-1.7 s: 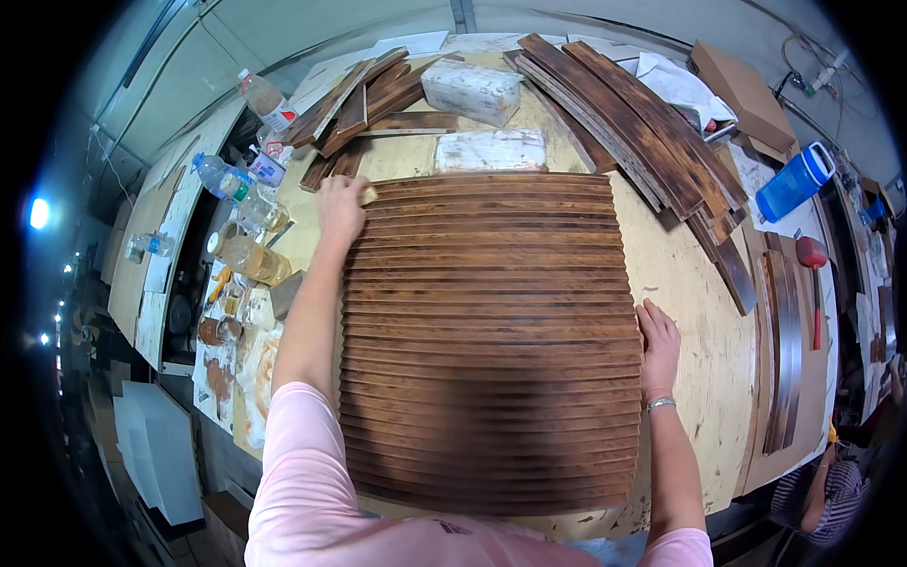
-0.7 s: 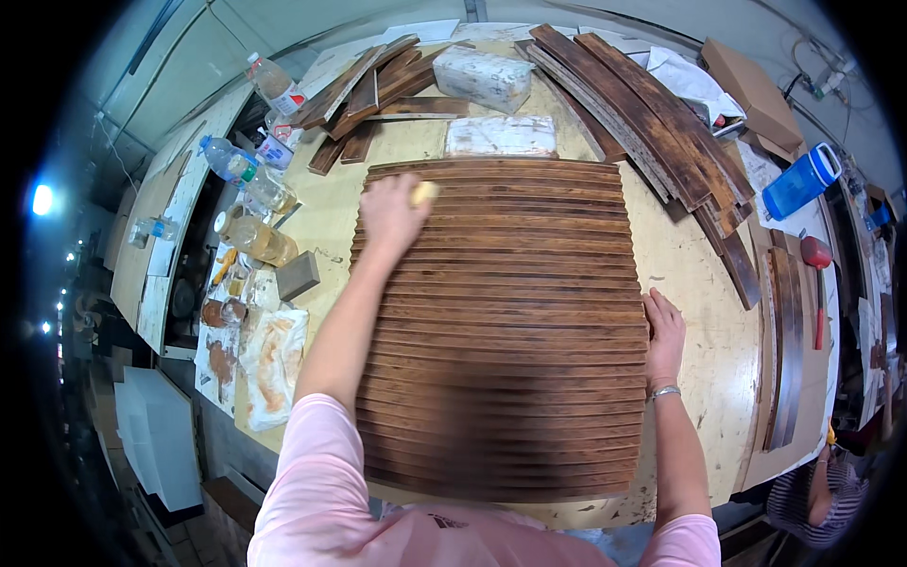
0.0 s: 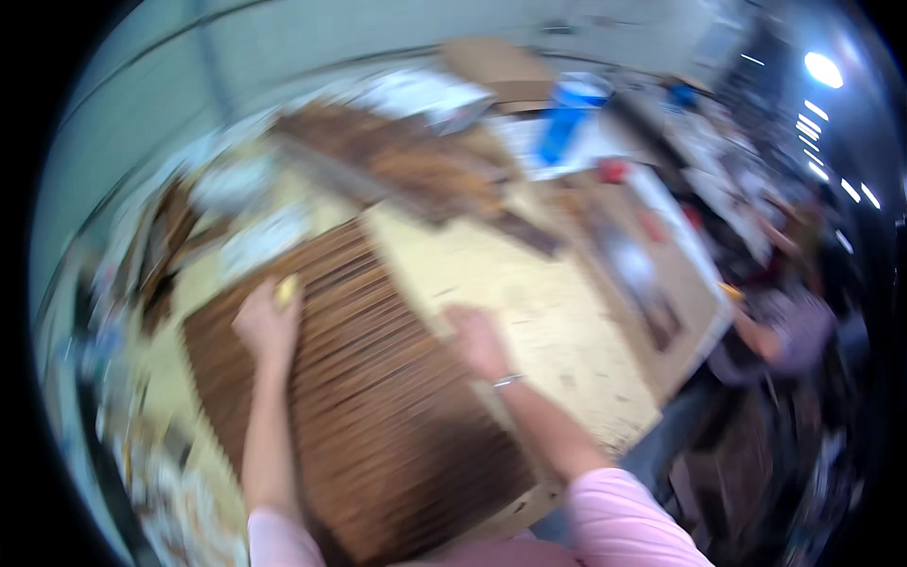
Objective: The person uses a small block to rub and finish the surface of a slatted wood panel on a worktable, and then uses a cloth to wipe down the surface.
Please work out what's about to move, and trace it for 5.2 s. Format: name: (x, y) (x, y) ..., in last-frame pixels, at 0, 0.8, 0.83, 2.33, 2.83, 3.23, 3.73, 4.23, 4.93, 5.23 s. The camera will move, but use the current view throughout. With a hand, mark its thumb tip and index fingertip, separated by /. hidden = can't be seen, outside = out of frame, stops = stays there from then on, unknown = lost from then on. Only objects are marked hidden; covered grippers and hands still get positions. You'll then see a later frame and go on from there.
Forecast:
left hand: (295, 291)/(274, 282) (396, 538)/(367, 516) (399, 541)/(369, 518) (407, 542)/(372, 524) (407, 542)/(374, 526) (398, 537)/(368, 521) stops
right hand: (452, 339)/(448, 312) (444, 356)/(444, 334) (453, 366)/(453, 343) (484, 475)/(492, 440) (483, 475)/(490, 444) stops

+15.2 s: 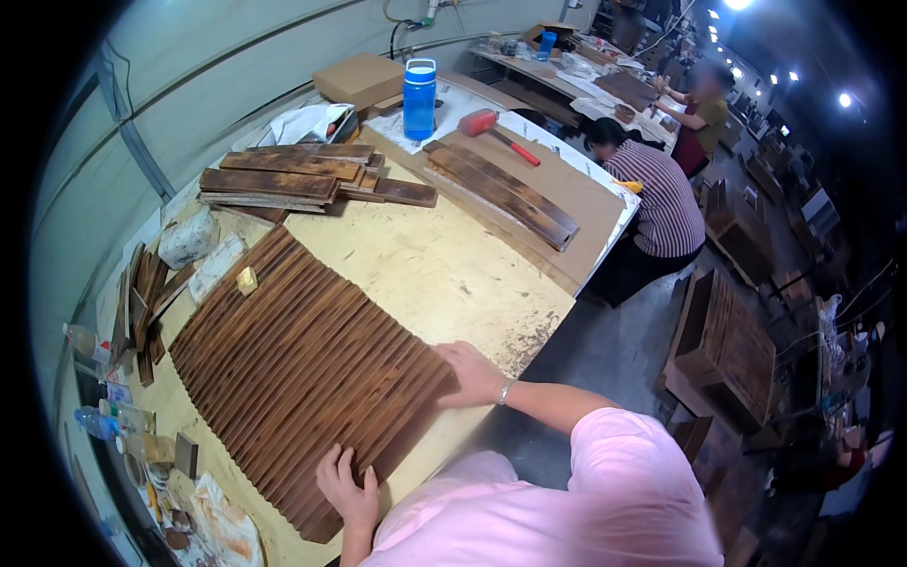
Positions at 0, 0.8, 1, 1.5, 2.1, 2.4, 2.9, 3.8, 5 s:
small yellow block: (247, 281) (247, 281) (247, 281) (249, 275) (221, 318) (229, 333) (213, 329) (232, 283) (261, 249)
left hand: (366, 471)/(347, 453) (199, 421)/(194, 413) (203, 383)/(199, 376) (258, 278)/(241, 274) (223, 322)/(212, 318) (220, 341)/(210, 333) (214, 338)/(207, 330) (237, 292)/(232, 284) (259, 260)/(254, 253)
right hand: (442, 400)/(434, 346) (460, 393)/(452, 344) (466, 394)/(454, 346) (455, 398)/(445, 346) (456, 401)/(448, 346) (467, 402)/(458, 348) (469, 400)/(462, 345) (472, 408)/(469, 351) (477, 411)/(468, 353)

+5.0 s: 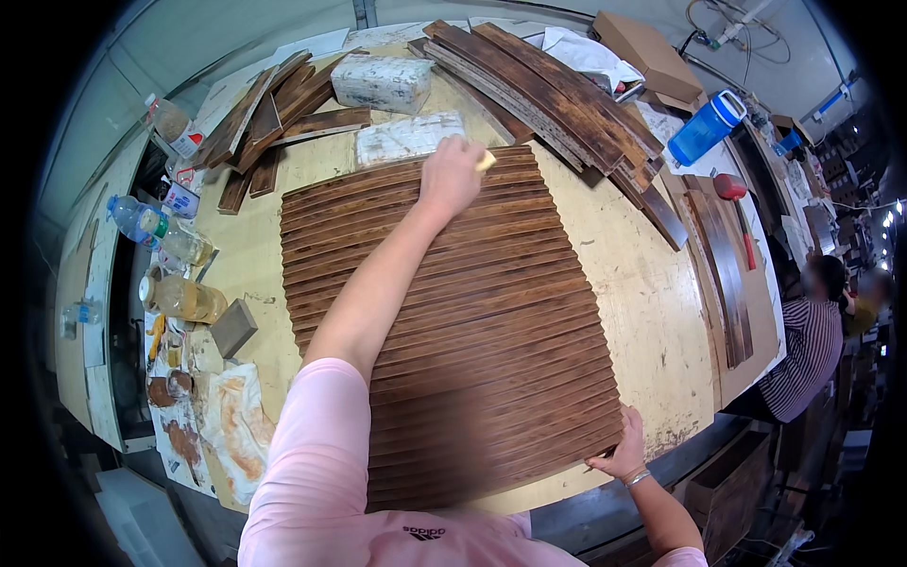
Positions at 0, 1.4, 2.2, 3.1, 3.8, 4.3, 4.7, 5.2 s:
small yellow block: (485, 160) (525, 150) (291, 192) (513, 148) (338, 179) (528, 157) (392, 177) (314, 192)
left hand: (469, 168)/(469, 157) (505, 151)/(519, 142) (284, 201)/(286, 184) (488, 144)/(512, 137) (325, 188)/(337, 169) (511, 154)/(527, 144) (368, 180)/(388, 171) (305, 200)/(310, 184)

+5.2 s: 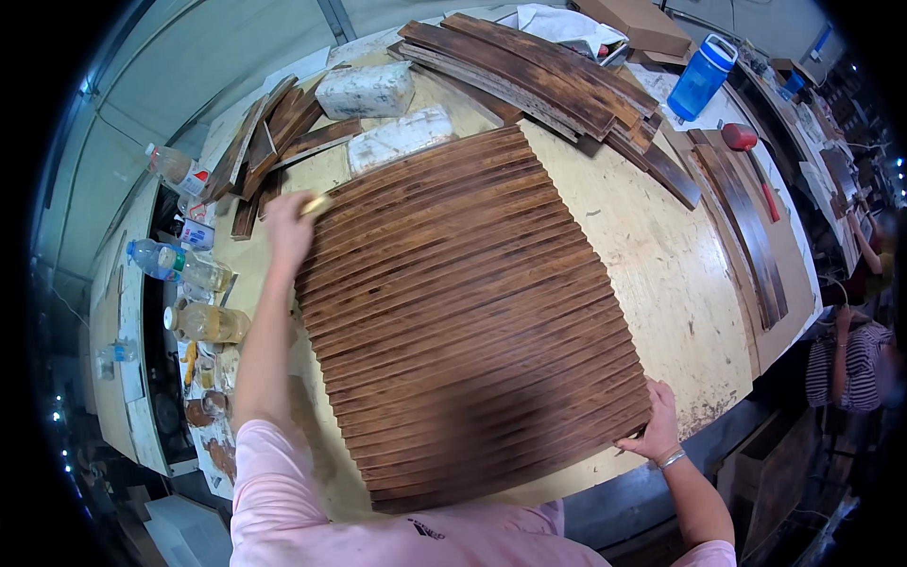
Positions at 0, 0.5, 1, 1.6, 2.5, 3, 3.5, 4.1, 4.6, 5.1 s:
small yellow block: (316, 206) (522, 146) (299, 225) (505, 167) (505, 138) (392, 194) (302, 230) (285, 236) (281, 195) (307, 201)
left hand: (311, 214)/(313, 199) (509, 147)/(519, 137) (289, 236)/(291, 221) (497, 171)/(502, 159) (513, 152)/(501, 134) (386, 204)/(383, 188) (305, 239)/(296, 224) (287, 240)/(280, 226) (292, 199)/(282, 188) (306, 206)/(297, 193)

